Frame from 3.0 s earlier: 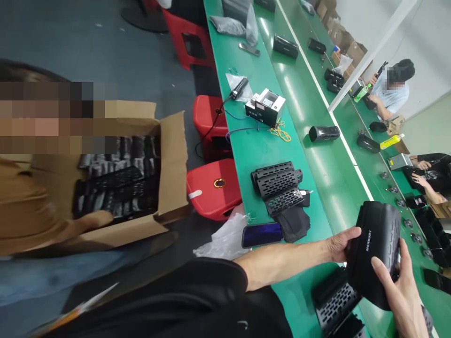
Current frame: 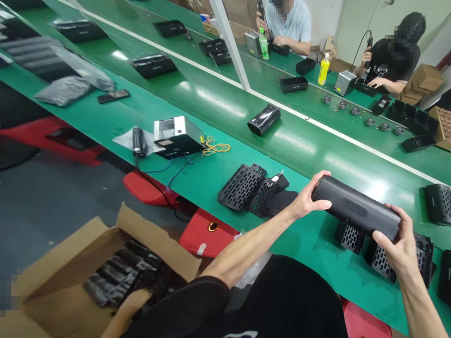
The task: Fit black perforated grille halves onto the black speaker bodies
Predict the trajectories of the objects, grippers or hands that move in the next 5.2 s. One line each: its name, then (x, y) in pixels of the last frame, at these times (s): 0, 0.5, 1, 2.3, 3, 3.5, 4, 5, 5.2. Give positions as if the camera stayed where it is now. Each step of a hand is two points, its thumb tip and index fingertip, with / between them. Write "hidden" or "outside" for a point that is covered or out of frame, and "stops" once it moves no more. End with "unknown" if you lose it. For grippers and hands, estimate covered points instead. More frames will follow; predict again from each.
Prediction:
black perforated grille half: hidden (355, 206) (384, 171) hidden hidden hidden hidden hidden (374, 189)
black speaker body: (357, 208) (359, 196) (382, 172) hidden hidden hidden hidden hidden (373, 189)
black perforated grille half: (350, 235) (350, 235) (350, 235) (304, 260) (302, 258) (302, 258) (309, 264) (319, 257) (321, 258)
black mesh fabric sheet: hidden hidden hidden (282, 209) (281, 209) (304, 238) (310, 257) (318, 257) (320, 258)
left hand: (332, 207)/(331, 175) (344, 177)/(339, 170) (354, 218)/(338, 224) (293, 237)/(293, 246) (283, 222)/(282, 216) (295, 234)/(300, 218) (301, 253)/(300, 250) (301, 244)/(306, 230) (302, 247)/(308, 231)

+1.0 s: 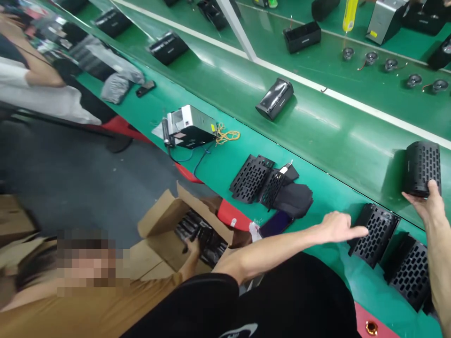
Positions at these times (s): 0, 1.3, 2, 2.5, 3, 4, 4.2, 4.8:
black perforated grille half: (425, 167) hidden hidden hidden hidden hidden (399, 222) (399, 222)
black speaker body: (421, 168) hidden hidden hidden hidden hidden (397, 223) (397, 223)
black perforated grille half: (373, 233) (310, 254) (308, 252) (308, 252) (314, 259) (315, 277) (317, 280) (320, 281)
black mesh fabric sheet: hidden (289, 203) (287, 203) (305, 245) (315, 254) (314, 279) (316, 282) (319, 283)
left hand: (367, 232)/(346, 233) (298, 234)/(299, 241) (288, 217)/(289, 210) (298, 236)/(304, 218) (306, 249)/(307, 244) (295, 264)/(304, 244) (295, 269)/(306, 247) (299, 257)/(311, 245)
right hand: (429, 174)/(424, 171) (326, 257)/(332, 256) (293, 199)/(296, 201) (305, 239)/(306, 241) (320, 262)/(328, 269) (333, 285)/(342, 274) (340, 285)/(345, 281) (343, 290)/(350, 282)

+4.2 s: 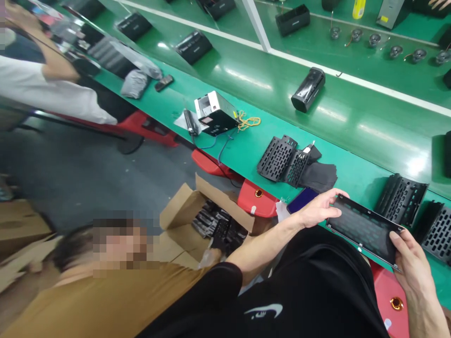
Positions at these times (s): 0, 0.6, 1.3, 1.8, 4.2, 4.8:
black perforated grille half: (364, 229) (367, 230) (370, 227) (370, 225) (282, 187) (319, 169)
black mesh fabric sheet: (364, 229) (367, 230) (370, 227) (370, 224) (278, 184) (318, 169)
black speaker body: (308, 89) (308, 89) (308, 89) (308, 89) (325, 92) (389, 152)
left hand: (343, 217)/(349, 200) (346, 206)/(352, 199) (344, 212)/(356, 196) (346, 215)/(355, 193) (259, 175)/(303, 178) (302, 157)/(332, 159)
right hand: (388, 230)/(389, 232) (392, 235)/(394, 233) (393, 231)/(397, 230) (394, 228)/(395, 225) (321, 84)/(322, 91) (381, 165)/(387, 145)

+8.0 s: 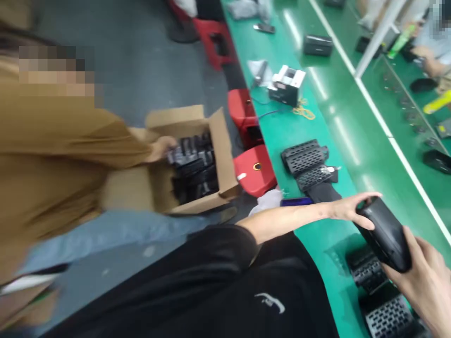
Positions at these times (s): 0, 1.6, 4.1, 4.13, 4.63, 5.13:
black perforated grille half: hidden (400, 269) hidden hidden outside outside
black speaker body: (384, 233) (409, 259) hidden hidden outside outside
black perforated grille half: (366, 268) (366, 268) (335, 249) (334, 250) (344, 243) (353, 252)
black mesh fabric sheet: hidden (343, 197) (329, 206) (328, 206) (344, 223) (332, 247)
left hand: (378, 239)/(390, 204) (390, 235)/(392, 211) (336, 211)/(329, 207) (336, 210)/(330, 207) (349, 217)/(343, 224) (341, 236)/(333, 240)

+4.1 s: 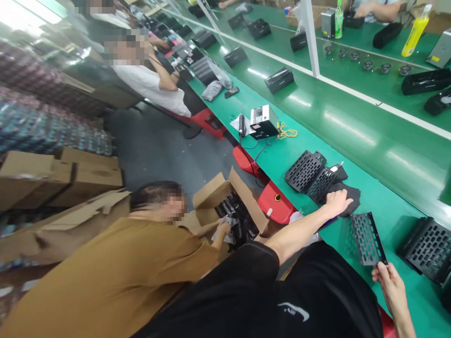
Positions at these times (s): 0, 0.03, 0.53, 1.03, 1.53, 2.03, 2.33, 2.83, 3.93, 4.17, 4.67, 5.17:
black perforated grille half: (368, 238) (367, 240) (369, 232) (380, 237) (377, 245) (370, 247) (386, 260) (389, 262) (391, 260) (391, 260) (390, 259) (388, 257)
black mesh fabric sheet: (345, 198) (345, 199) (364, 210) (366, 237) (371, 247) (366, 248) (383, 261) (386, 263) (388, 261) (388, 261) (388, 260) (386, 258)
left hand: (353, 200)/(346, 200) (353, 200)/(346, 199) (362, 203)/(362, 212) (366, 224)/(362, 231) (367, 231)/(363, 232) (368, 225)/(367, 221) (378, 236)/(373, 226) (379, 235)/(375, 226) (372, 236)/(375, 225) (370, 236)/(374, 224) (367, 235)/(374, 223) (361, 239)/(367, 223)
right hand: (378, 266)/(381, 271) (378, 263)/(380, 268) (389, 238)/(372, 231) (376, 248)/(373, 249) (384, 259)/(388, 271) (390, 262)/(393, 269) (408, 273)/(408, 276) (417, 280)/(419, 278) (420, 278)/(422, 280) (420, 277)/(421, 281) (418, 275)/(421, 280) (419, 270)/(422, 272)

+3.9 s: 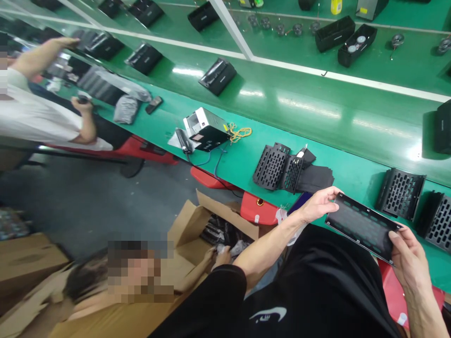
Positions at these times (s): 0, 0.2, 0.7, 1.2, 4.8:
black perforated grille half: (363, 225) (363, 225) (363, 224) (359, 224) (343, 244)
black speaker body: (218, 76) (218, 76) (218, 76) (218, 76) (360, 236)
left hand: (341, 211)/(343, 198) (340, 212)/(343, 198) (337, 212)/(342, 197) (332, 218)/(336, 200) (320, 225)/(350, 222)
right hand: (390, 230)/(393, 230) (389, 229)/(393, 230) (388, 227)/(393, 229) (386, 225)/(391, 223) (333, 247)/(347, 169)

